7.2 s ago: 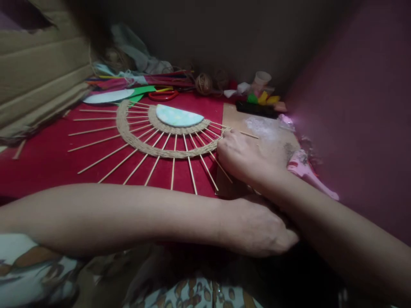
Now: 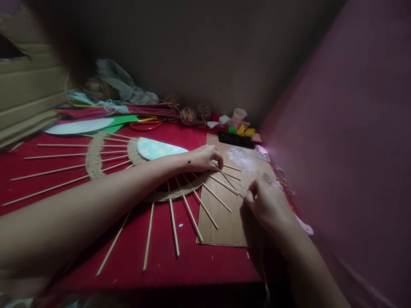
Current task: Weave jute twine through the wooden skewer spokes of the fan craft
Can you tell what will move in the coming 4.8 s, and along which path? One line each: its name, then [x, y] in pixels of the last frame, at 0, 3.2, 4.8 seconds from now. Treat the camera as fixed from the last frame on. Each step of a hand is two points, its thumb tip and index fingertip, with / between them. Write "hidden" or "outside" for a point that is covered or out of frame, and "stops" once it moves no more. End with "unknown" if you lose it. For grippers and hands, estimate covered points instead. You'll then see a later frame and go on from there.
jute twine strand: [234, 186] [226, 175] [186, 219]
right hand: [251, 191]/[249, 193] [229, 167]/[222, 162] [224, 169]/[216, 169]

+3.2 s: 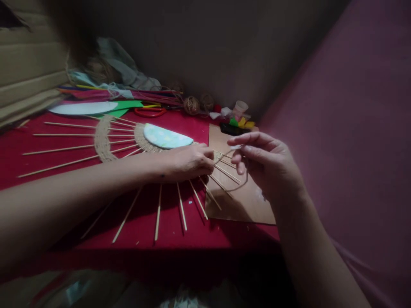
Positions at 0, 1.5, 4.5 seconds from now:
jute twine strand: [234, 156] [194, 197] [156, 197]
right hand: [238, 149]/[232, 144] [226, 156]/[219, 156] [192, 188]/[185, 190]

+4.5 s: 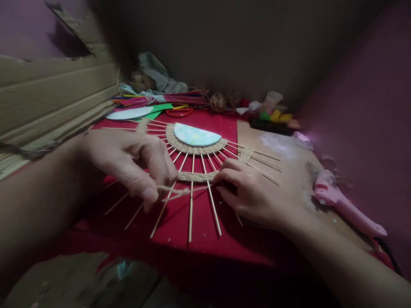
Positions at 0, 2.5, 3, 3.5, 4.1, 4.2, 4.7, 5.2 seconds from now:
jute twine strand: [186, 192] [199, 226] [175, 229] [171, 177] [168, 178] [166, 177] [154, 179] [154, 178]
right hand: [222, 186]/[215, 187] [208, 191]/[199, 196] [201, 189]/[191, 194] [209, 187]/[192, 180] [202, 180]/[191, 179] [193, 178]/[183, 181] [184, 181]/[170, 178] [169, 168]/[164, 167]

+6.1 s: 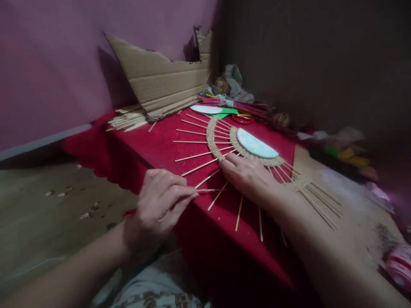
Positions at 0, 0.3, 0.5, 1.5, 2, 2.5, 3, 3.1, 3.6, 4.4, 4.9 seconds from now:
jute twine strand: [209, 190] [206, 187] [205, 177] [209, 153] [204, 158] [199, 165] [200, 161] [201, 161] [203, 162] [210, 149] [213, 150]
left hand: [193, 196]/[195, 195] [191, 185]/[192, 185] [197, 167]/[194, 168] [203, 147]/[204, 150] [197, 156]/[195, 159] [189, 161]/[188, 164] [189, 160]/[189, 166] [190, 159]/[191, 165] [196, 159]/[196, 164] [206, 145]/[204, 151] [210, 145]/[210, 148]
right hand: [224, 169]/[223, 174] [225, 169]/[223, 174] [228, 168]/[222, 172] [217, 162]/[212, 158] [213, 153]/[210, 154] [215, 152]/[213, 156] [220, 151]/[215, 153] [221, 150]/[215, 151] [223, 148]/[217, 151] [218, 153]/[214, 156] [218, 157]/[214, 154]

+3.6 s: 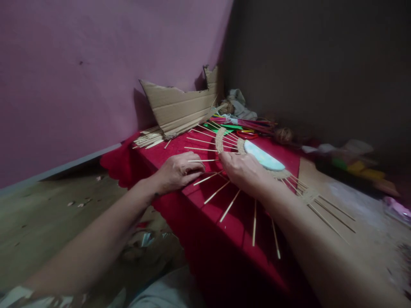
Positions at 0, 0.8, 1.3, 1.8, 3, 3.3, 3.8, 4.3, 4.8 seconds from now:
jute twine strand: [211, 174] [217, 163] [220, 163] [219, 163] [215, 161] [216, 160] stops
white semicircle cutout: [218, 120] [218, 120] [218, 120] [218, 120] [224, 127] [224, 118] [236, 110] [236, 106] [234, 111]
left hand: [204, 171]/[204, 176] [213, 159]/[212, 164] [217, 159]/[217, 162] [214, 158]/[215, 160] [215, 132]/[216, 131] [213, 122]/[215, 123] [236, 108]/[235, 106] [240, 107]/[240, 105] [237, 117]/[236, 114]
right hand: [228, 162]/[224, 164] [224, 166]/[221, 169] [224, 169]/[221, 167] [223, 169]/[221, 165] [222, 170]/[220, 168] [222, 169]/[219, 168] stops

